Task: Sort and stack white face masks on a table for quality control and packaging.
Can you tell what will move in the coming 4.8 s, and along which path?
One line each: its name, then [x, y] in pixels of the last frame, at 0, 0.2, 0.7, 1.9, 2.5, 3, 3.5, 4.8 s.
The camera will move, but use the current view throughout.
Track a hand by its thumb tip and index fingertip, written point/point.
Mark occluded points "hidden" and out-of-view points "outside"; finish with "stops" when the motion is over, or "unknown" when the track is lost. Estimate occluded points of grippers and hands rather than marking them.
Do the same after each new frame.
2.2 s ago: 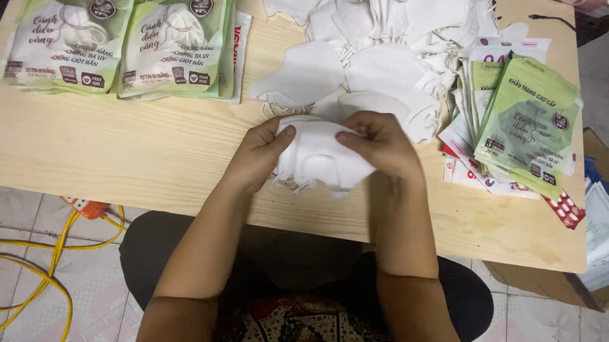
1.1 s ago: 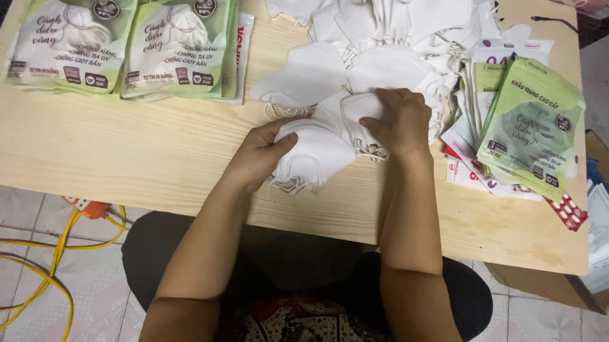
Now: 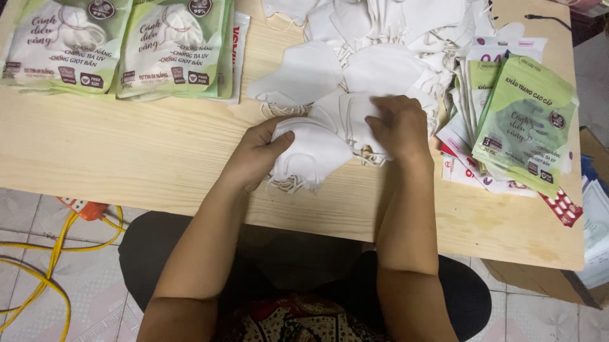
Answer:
stack of white face masks: [307, 152] [307, 153] [307, 152] [304, 156] [304, 153] [311, 159] [306, 161] [284, 134]
white face mask: [371, 122] [369, 122] [370, 121] [311, 153] [328, 154] hidden hidden hidden
white face mask: hidden hidden hidden [368, 104] [368, 104] [368, 104] [360, 118] hidden
left hand: [294, 131]/[300, 117] [295, 131]/[301, 117] [295, 132]/[299, 117] [283, 118]/[301, 119] [279, 117]/[292, 119] [304, 138]/[307, 128] [299, 137]/[302, 121] [260, 112]/[260, 92]
right hand: [368, 121]/[373, 101] [366, 122]/[371, 109] [368, 119]/[376, 105] [314, 133]/[311, 124] [346, 132]/[340, 127] [349, 109]/[346, 107] [359, 120]/[376, 85] [349, 114]/[360, 90]

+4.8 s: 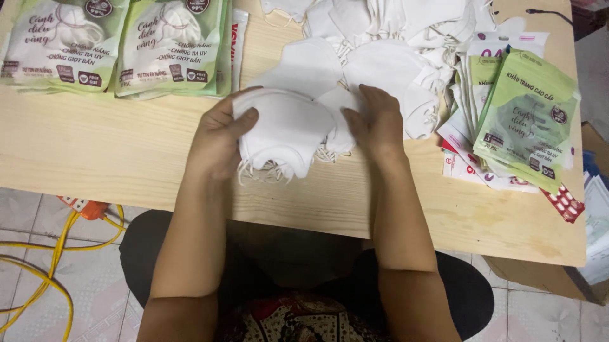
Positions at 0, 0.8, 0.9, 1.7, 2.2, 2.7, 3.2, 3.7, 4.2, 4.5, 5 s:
stack of white face masks: [283, 131] [284, 132] [284, 132] [290, 139] [293, 142] [300, 149] [286, 154] [291, 135] [298, 145] [298, 149] [295, 132]
white face mask: [343, 114] [340, 112] [342, 110] [365, 115] [372, 94] [307, 144] hidden hidden hidden hidden hidden
left hand: [259, 109]/[259, 88] [260, 109]/[260, 88] [261, 110]/[261, 90] [272, 117]/[273, 98] [277, 121]/[279, 105] [290, 117]/[293, 107] [275, 127]/[279, 106] [246, 98]/[272, 116] [247, 100]/[280, 101] [251, 101]/[281, 95] [281, 120]/[281, 109]
right hand: [348, 110]/[360, 86] [350, 115]/[354, 103] [351, 116]/[357, 99] [375, 119]/[383, 96] [404, 97]/[408, 80] [323, 130]/[317, 114] [316, 154]/[301, 124] [279, 172]/[311, 124] [297, 150]/[307, 121] [304, 144]/[309, 120] [326, 126]/[316, 98]

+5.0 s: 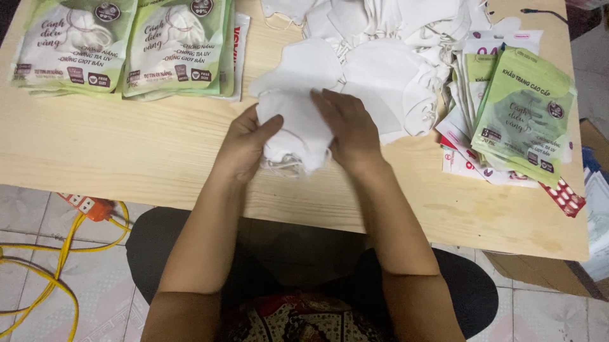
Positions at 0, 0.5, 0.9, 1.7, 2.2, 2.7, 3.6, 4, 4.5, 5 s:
stack of white face masks: [295, 129] [304, 141] [290, 143] [287, 159] [285, 161] [287, 160] [288, 159] stops
left hand: [281, 117]/[281, 107] [295, 131]/[285, 97] [257, 100]/[279, 99] [267, 102]/[288, 114] [268, 100]/[291, 112] [268, 99]/[293, 110] [269, 97]/[296, 107] [270, 96]/[299, 106] stops
right hand: [325, 123]/[315, 96] [313, 145]/[312, 121] [283, 148]/[292, 121] [303, 157]/[296, 130] [290, 177]/[292, 150] [299, 146]/[284, 141] [299, 152]/[288, 139] [295, 166]/[290, 138] [293, 161]/[288, 137] [300, 153]/[291, 129]

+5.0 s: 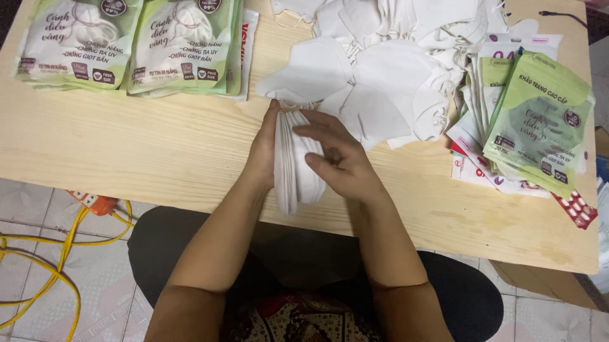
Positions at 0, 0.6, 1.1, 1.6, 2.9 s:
left hand: [279, 94]/[311, 104] [278, 90]/[310, 101] [279, 90]/[307, 103] [281, 89]/[314, 102] [297, 119]/[298, 123]
right hand: [307, 156]/[298, 131] [302, 159]/[299, 130] [295, 169]/[296, 140] [306, 156]/[295, 140] [307, 171]/[321, 104]

